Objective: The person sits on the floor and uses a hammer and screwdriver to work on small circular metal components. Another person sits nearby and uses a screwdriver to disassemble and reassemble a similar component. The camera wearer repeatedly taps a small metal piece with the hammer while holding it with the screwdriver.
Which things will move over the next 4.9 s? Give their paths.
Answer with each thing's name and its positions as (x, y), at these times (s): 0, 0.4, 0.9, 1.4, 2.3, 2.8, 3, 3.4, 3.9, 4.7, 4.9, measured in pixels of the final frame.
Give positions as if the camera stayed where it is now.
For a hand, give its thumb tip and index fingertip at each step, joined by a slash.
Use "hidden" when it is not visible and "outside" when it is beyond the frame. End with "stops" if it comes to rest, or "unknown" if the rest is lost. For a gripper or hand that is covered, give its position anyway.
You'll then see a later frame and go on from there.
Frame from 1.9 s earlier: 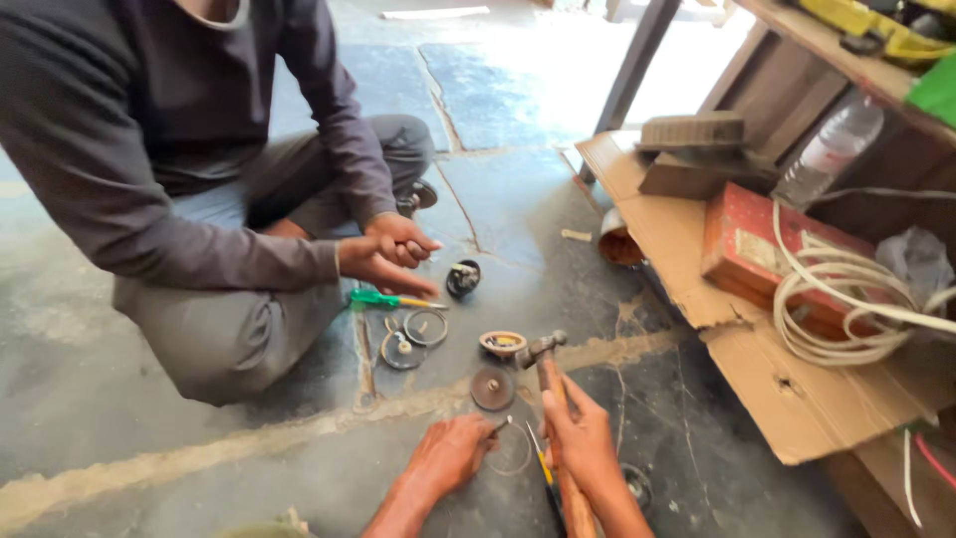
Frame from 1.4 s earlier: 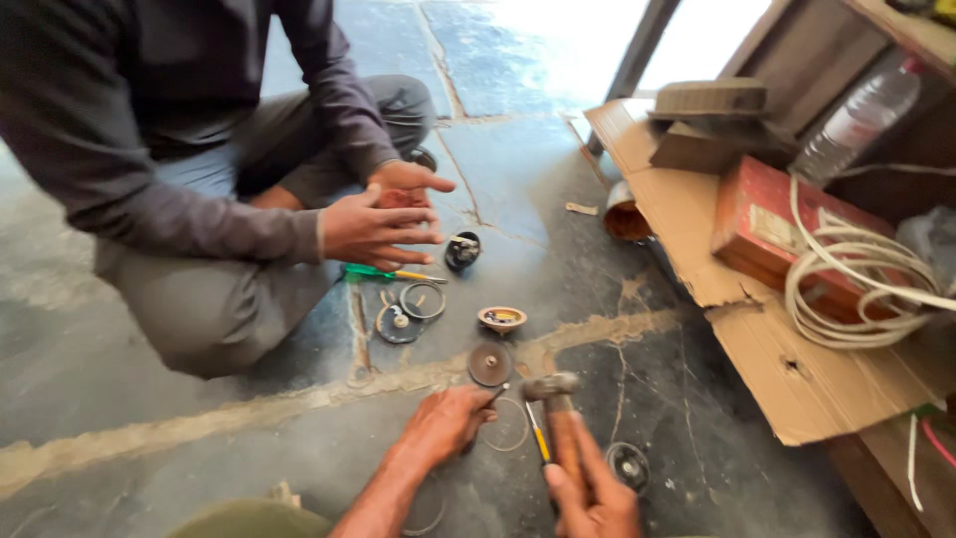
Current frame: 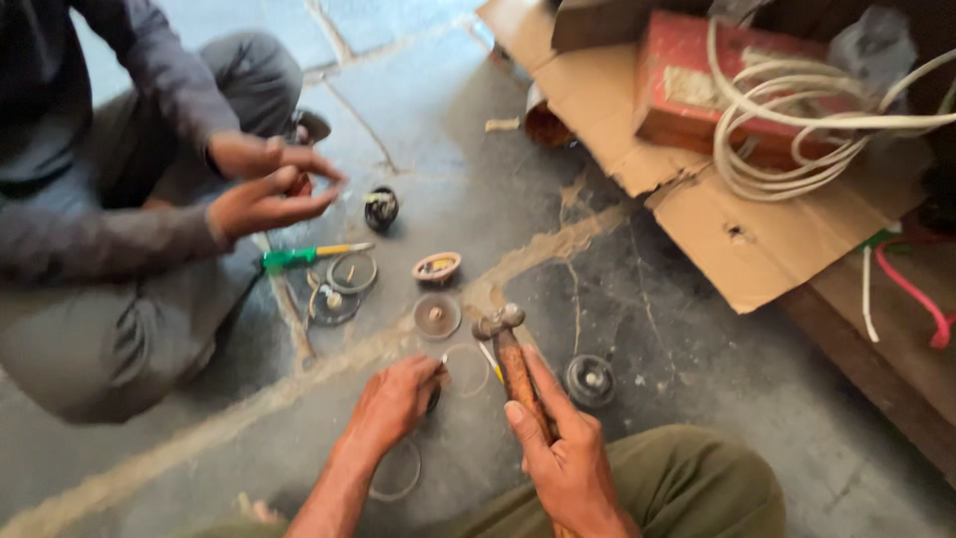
wooden-handled ball-peen hammer: (517, 377) (490, 394) (493, 392) (508, 386) (472, 392) (429, 469) (407, 475) (446, 470) (569, 424) (472, 396) (499, 393)
right hand: (515, 403)/(532, 345) (490, 426)/(499, 366) (490, 430)/(503, 371) (505, 422)/(525, 363) (476, 422)/(482, 364) (443, 451)/(445, 421) (415, 508)/(412, 470) (468, 435)/(452, 433) (563, 365)/(551, 356) (469, 410)/(476, 354) (487, 398)/(489, 365)

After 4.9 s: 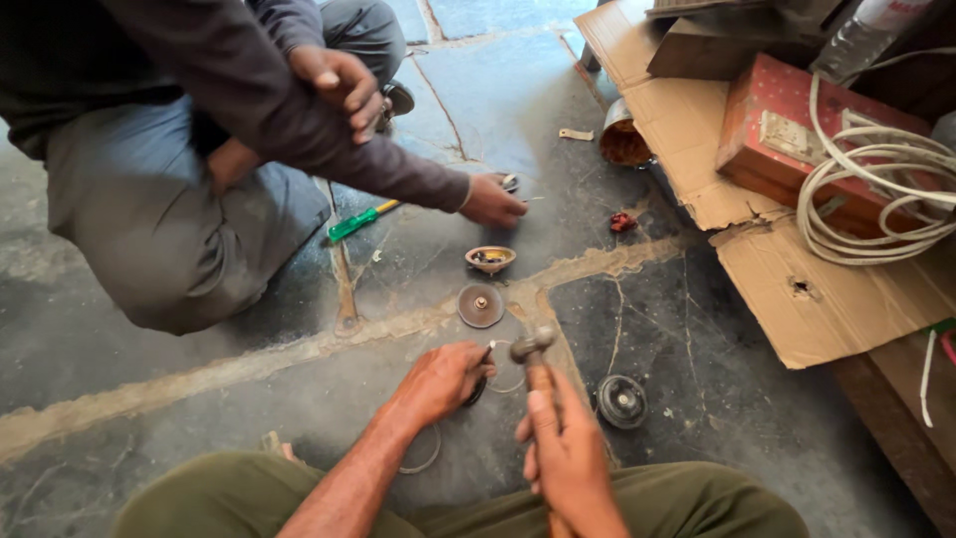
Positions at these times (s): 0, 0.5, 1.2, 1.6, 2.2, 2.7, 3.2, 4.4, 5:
wooden-handled ball-peen hammer: (544, 398) (557, 390) (569, 402) (553, 392) (563, 391) (543, 398) (561, 398) (556, 395) (535, 389)
right hand: (533, 399)/(536, 368) (539, 409)/(560, 357) (554, 418)/(582, 362) (541, 408)/(544, 371) (555, 389)/(547, 367) (532, 415)/(548, 357) (551, 417)/(575, 360) (547, 410)/(551, 367) (528, 412)/(533, 371)

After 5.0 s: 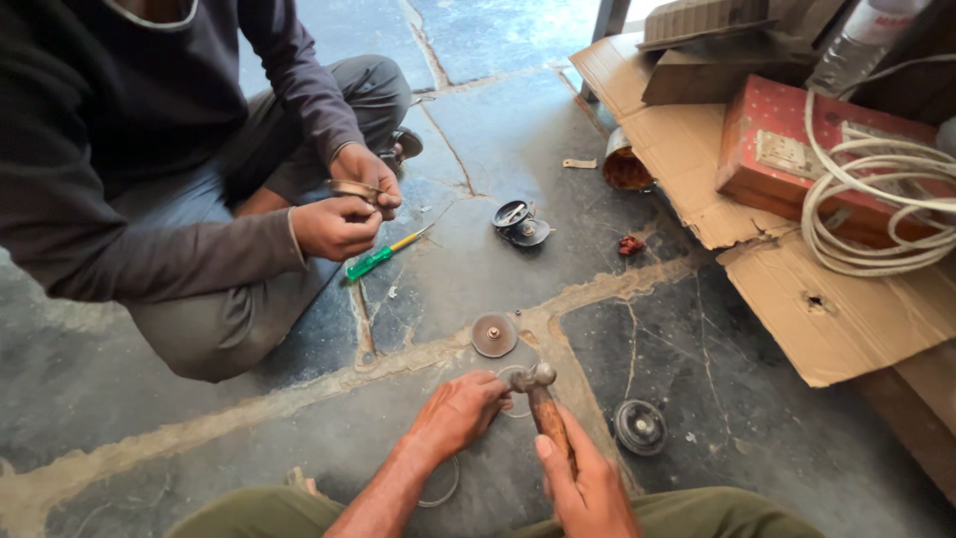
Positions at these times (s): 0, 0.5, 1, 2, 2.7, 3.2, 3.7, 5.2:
wooden-handled ball-peen hammer: (548, 420) (591, 415) (585, 412) (582, 419) (568, 424) (592, 443) (574, 422) (549, 427)
right hand: (542, 444)/(546, 402) (593, 409)/(572, 401) (584, 421)/(576, 393) (580, 436)/(571, 404) (566, 440)/(557, 409) (581, 452)/(583, 412) (574, 425)/(555, 414) (546, 445)/(550, 411)

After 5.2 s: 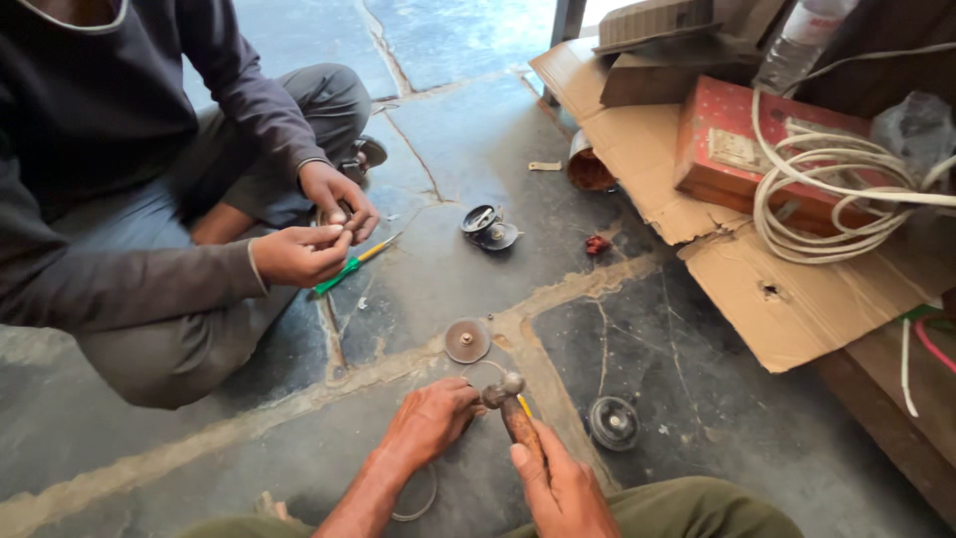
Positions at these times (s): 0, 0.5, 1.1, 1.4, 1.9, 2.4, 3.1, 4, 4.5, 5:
wooden-handled ball-peen hammer: (521, 430) (542, 424) (516, 431) (564, 452) (561, 413) (559, 418) (557, 417) (510, 421) (527, 418) (545, 412)
right hand: (519, 448)/(523, 414) (540, 432)/(523, 432) (518, 453)/(529, 413) (547, 465)/(572, 421) (558, 411)/(540, 419) (561, 405)/(535, 408) (560, 406)/(535, 406) (506, 439)/(516, 406) (516, 427)/(512, 402) (543, 415)/(525, 399)

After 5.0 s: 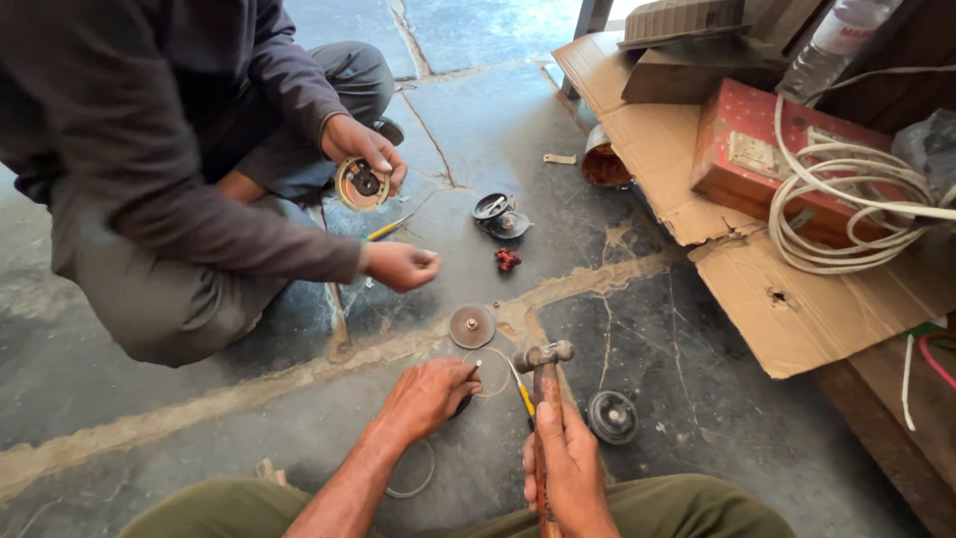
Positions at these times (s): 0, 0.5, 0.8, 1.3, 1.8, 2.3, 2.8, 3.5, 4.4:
wooden-handled ball-peen hammer: (548, 407) (550, 405) (522, 412) (543, 415) (538, 411) (553, 407) (521, 418) (525, 412) (543, 415)
small black round component with metal tab: (463, 398) (470, 394) (469, 392) (474, 388) (465, 392) (467, 392) (468, 389) (464, 383) (469, 376)
right hand: (547, 410)/(529, 393) (546, 413)/(539, 378) (520, 431)/(510, 403) (539, 437)/(543, 395) (536, 417)/(521, 434) (553, 407)/(531, 413) (515, 434)/(513, 405) (516, 425)/(520, 399) (534, 427)/(535, 397)

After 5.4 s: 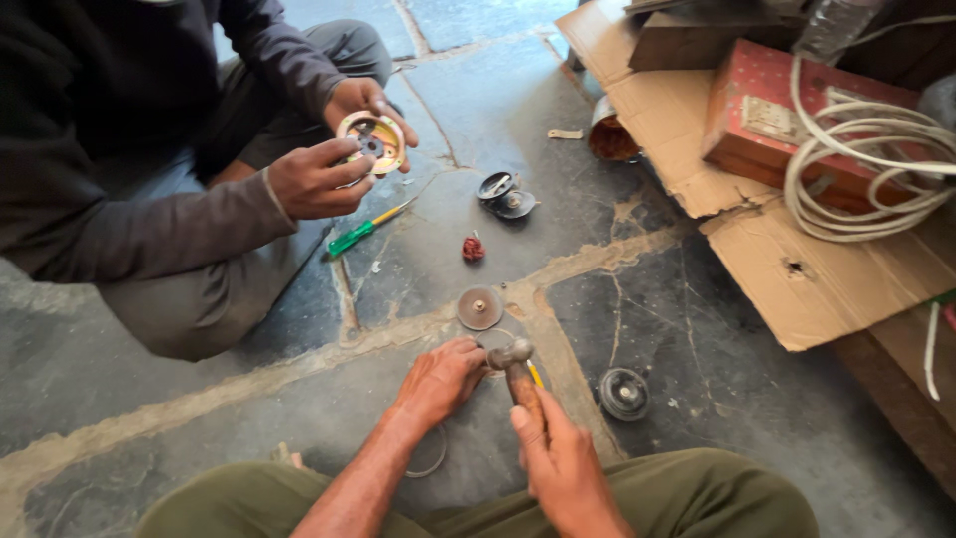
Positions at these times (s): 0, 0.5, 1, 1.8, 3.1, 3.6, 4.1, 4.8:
wooden-handled ball-peen hammer: (527, 398) (564, 411) (554, 387) (534, 395) (559, 392) (523, 399) (522, 391) (555, 387)
right hand: (518, 417)/(517, 396) (550, 431)/(559, 384) (548, 401)/(538, 402) (530, 415)/(527, 380) (563, 386)/(534, 386) (518, 414)/(514, 399) (521, 405)/(512, 400) (553, 388)/(536, 408)

